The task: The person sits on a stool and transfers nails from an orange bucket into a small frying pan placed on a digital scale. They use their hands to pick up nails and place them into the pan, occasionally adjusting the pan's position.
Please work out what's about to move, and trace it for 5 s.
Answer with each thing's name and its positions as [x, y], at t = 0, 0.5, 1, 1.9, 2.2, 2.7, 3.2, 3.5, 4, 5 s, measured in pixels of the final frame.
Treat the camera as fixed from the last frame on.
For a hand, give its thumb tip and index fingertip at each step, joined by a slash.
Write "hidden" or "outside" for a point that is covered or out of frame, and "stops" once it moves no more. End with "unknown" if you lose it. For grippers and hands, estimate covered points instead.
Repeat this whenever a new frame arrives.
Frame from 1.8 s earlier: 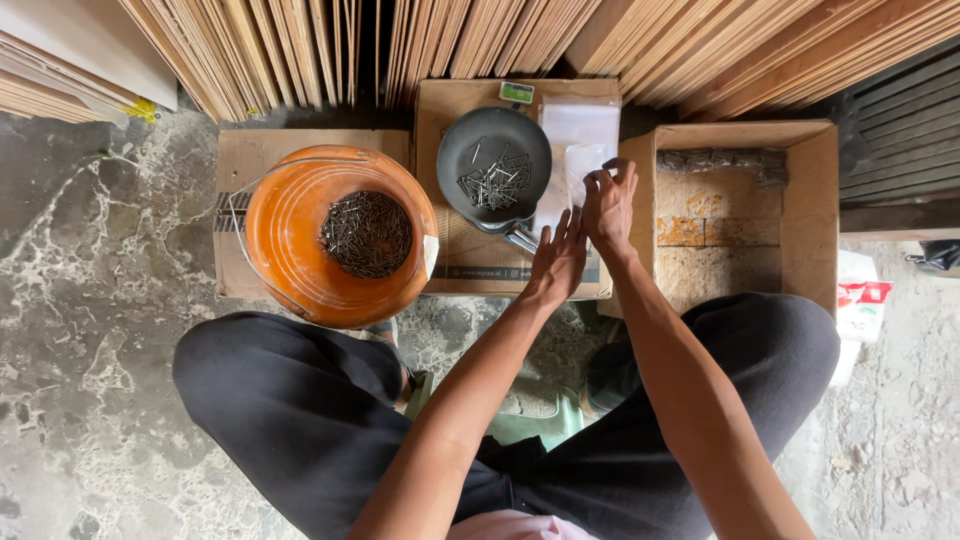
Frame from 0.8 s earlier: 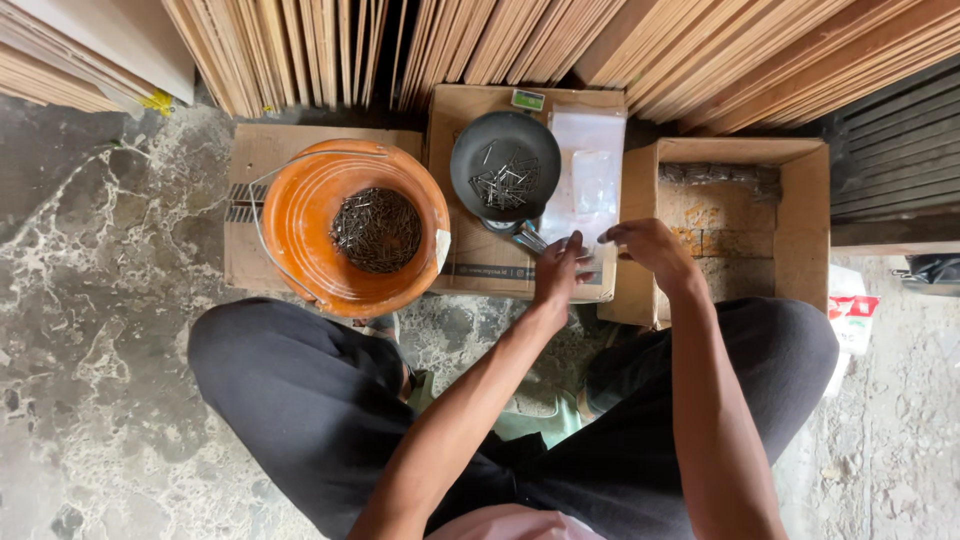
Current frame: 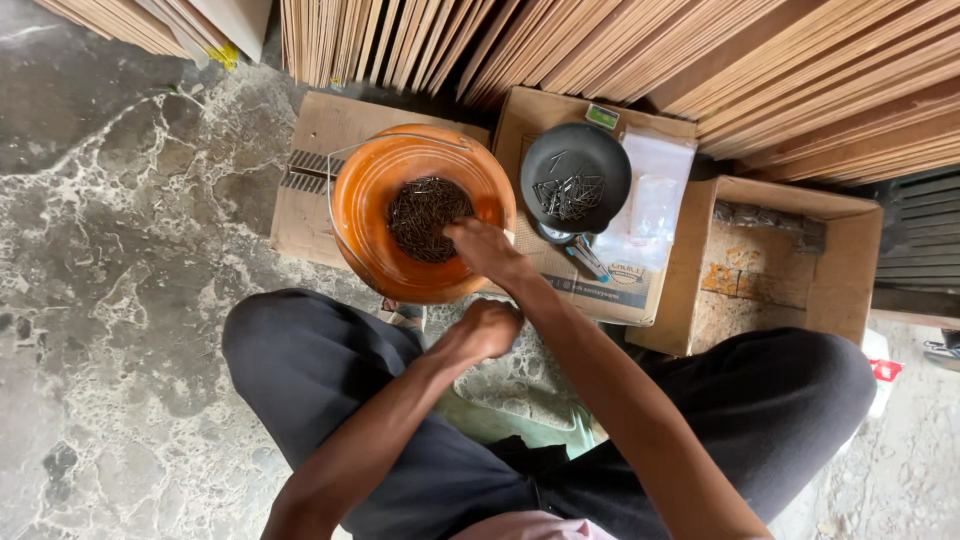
small clear plastic bag: [514, 310] [456, 272] [448, 243] [524, 218] [543, 228] [547, 241] [553, 301] [559, 298] [564, 291] [571, 311]
pinch of steel nails: hidden hidden hidden [611, 207] [611, 201] [618, 218] [589, 245] hidden hidden hidden
left hand: [518, 328]/[509, 333] [450, 273]/[447, 279] [440, 238]/[442, 240] [520, 224]/[520, 225] [536, 227]/[535, 228] [541, 238]/[544, 239] [538, 307]/[545, 308] [549, 303]/[555, 301] [555, 296]/[555, 292] [559, 305]/[569, 293]
right hand: [454, 254]/[447, 244] [442, 256]/[429, 238] [443, 243]/[444, 239] [615, 213]/[613, 210] [608, 206]/[606, 201] [612, 222]/[613, 212] [579, 249]/[575, 239] [563, 252]/[544, 223] [574, 298]/[572, 293] [578, 307]/[578, 312]

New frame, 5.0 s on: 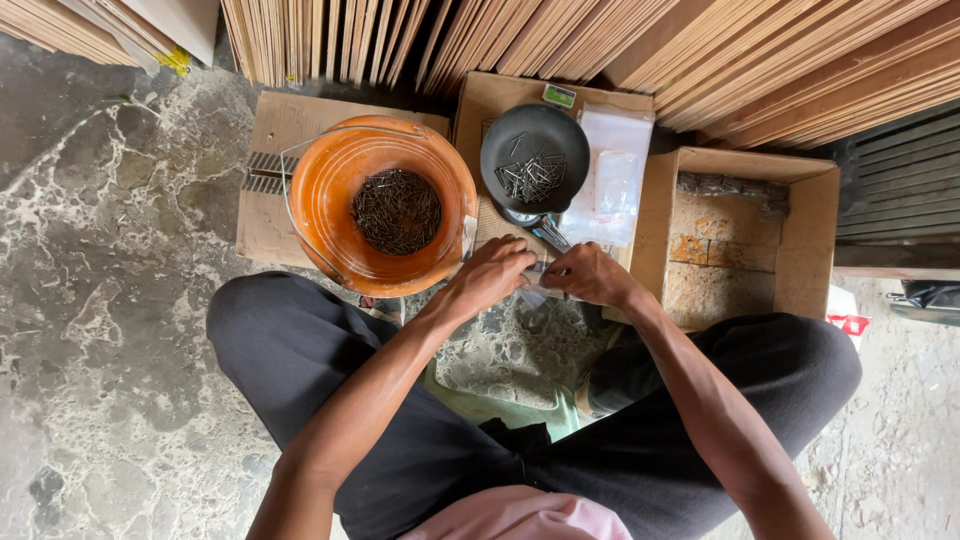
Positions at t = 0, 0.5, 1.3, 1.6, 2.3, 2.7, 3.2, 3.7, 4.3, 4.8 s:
small clear plastic bag: [534, 285] [536, 283] [538, 259] [535, 256] [536, 244] [538, 242] [539, 255] [535, 257] [535, 248] [540, 248]
left hand: [522, 281]/[532, 268] [524, 278]/[537, 265] [522, 268]/[522, 265] [517, 271]/[518, 270] [526, 264]/[524, 255] [529, 267]/[523, 247] [524, 259]/[516, 254] [538, 264]/[534, 265] [527, 238]/[534, 240] [545, 248]/[537, 246]
right hand: [541, 281]/[542, 286] [543, 287]/[545, 291] [545, 275]/[543, 276] [543, 276]/[541, 279] [544, 263]/[550, 263] [545, 259]/[545, 255] [548, 262]/[557, 251] [547, 262]/[549, 260] [554, 251]/[548, 252] [557, 246]/[549, 250]

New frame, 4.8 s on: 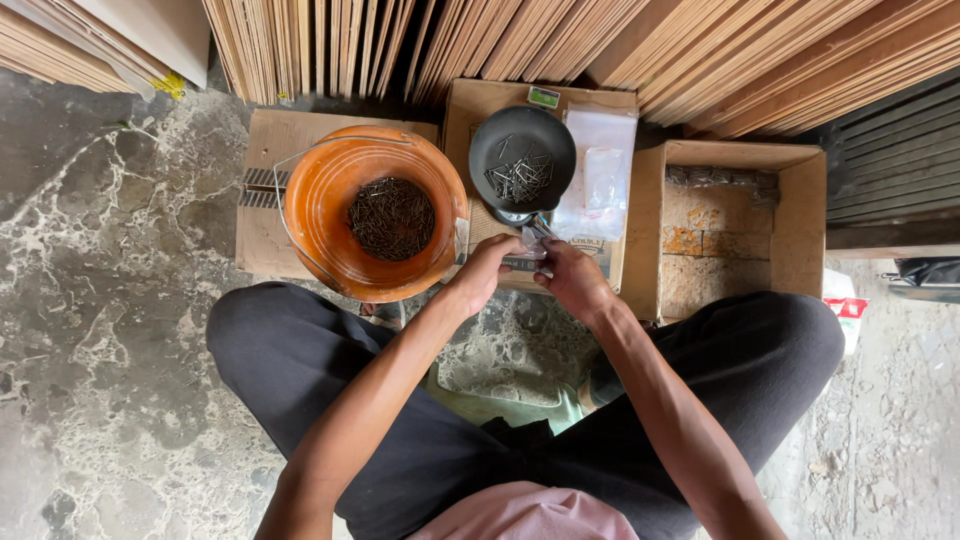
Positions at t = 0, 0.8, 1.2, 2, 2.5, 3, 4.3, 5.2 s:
small clear plastic bag: [530, 246] [532, 239] [534, 240] [534, 243] [532, 238] [540, 266] [522, 256] [521, 256]
left hand: [534, 246]/[527, 245] [512, 250]/[513, 247] [517, 252]/[518, 256] [516, 255]/[511, 256] [514, 253]/[511, 259] [527, 277]/[542, 269] [496, 256]/[507, 256] [501, 254]/[507, 257]
right hand: [546, 243]/[539, 247] [533, 253]/[533, 250] [547, 252]/[556, 255] [539, 257]/[546, 250] [545, 249]/[551, 253] [551, 266]/[555, 258] [540, 177]/[547, 177] [525, 247]/[524, 244]

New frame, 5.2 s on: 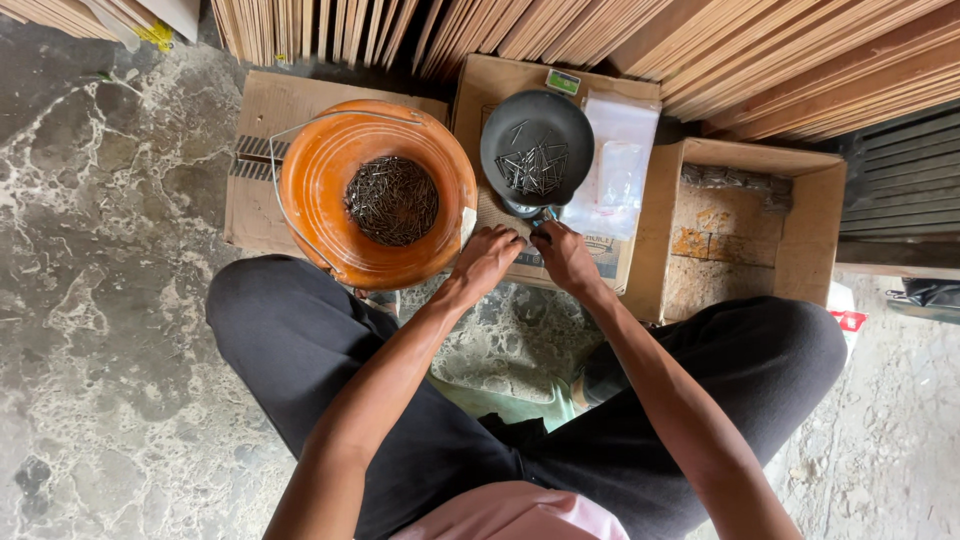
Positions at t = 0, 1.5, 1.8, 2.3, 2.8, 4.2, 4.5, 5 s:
right hand: [533, 240]/[532, 236] [533, 191]/[542, 187] [541, 197]/[542, 195] [537, 255]/[534, 249] [554, 199]/[553, 195] [540, 254]/[533, 247] [539, 256]/[535, 249] [549, 188]/[547, 180]

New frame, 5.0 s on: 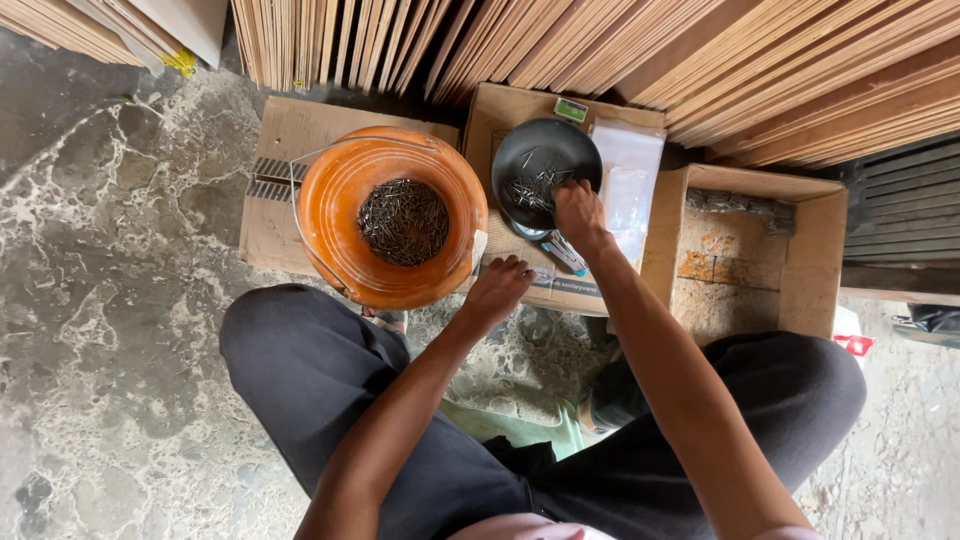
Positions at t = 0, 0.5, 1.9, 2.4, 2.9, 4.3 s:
right hand: [558, 212]/[556, 204] [563, 202]/[563, 194] [545, 273]/[542, 266] [550, 282]/[548, 277] [554, 287]/[550, 284] [547, 298]/[539, 281]

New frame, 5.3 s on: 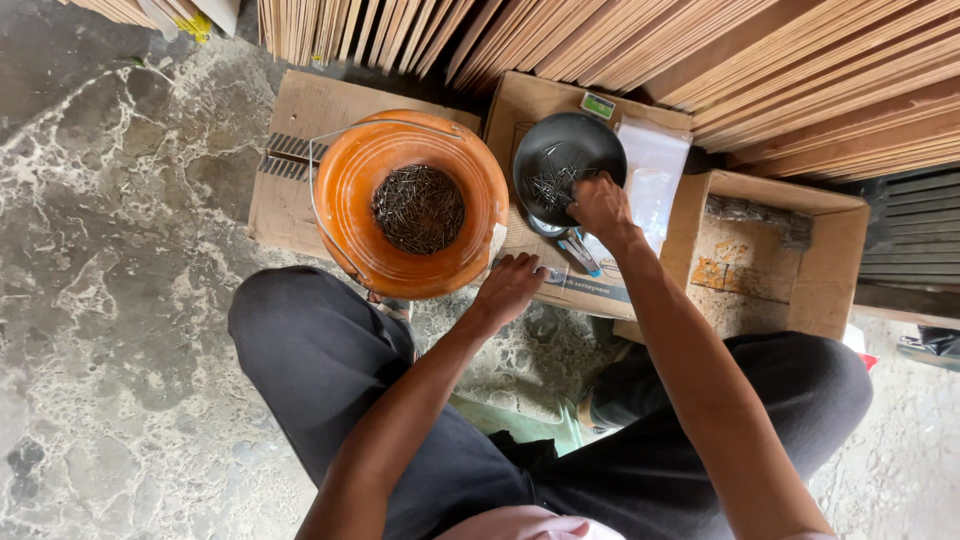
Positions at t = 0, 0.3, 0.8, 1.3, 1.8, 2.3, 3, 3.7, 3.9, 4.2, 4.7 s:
left hand: [528, 278]/[537, 279] [529, 281]/[537, 282] [530, 281]/[537, 284] [533, 279]/[541, 281] [528, 278]/[537, 280] [528, 281]/[539, 279] [529, 280]/[537, 278] [523, 287]/[529, 292] [521, 290]/[525, 296] [524, 291]/[527, 299] [523, 285]/[532, 287]
right hand: [568, 209]/[576, 202] [589, 221]/[594, 219] [563, 279]/[573, 276] [556, 274]/[553, 267] [557, 282]/[554, 275] [571, 214]/[579, 200] [577, 217]/[583, 210] [561, 280]/[562, 275] [555, 278]/[552, 273] [557, 279]/[554, 277] [582, 251]/[585, 242]

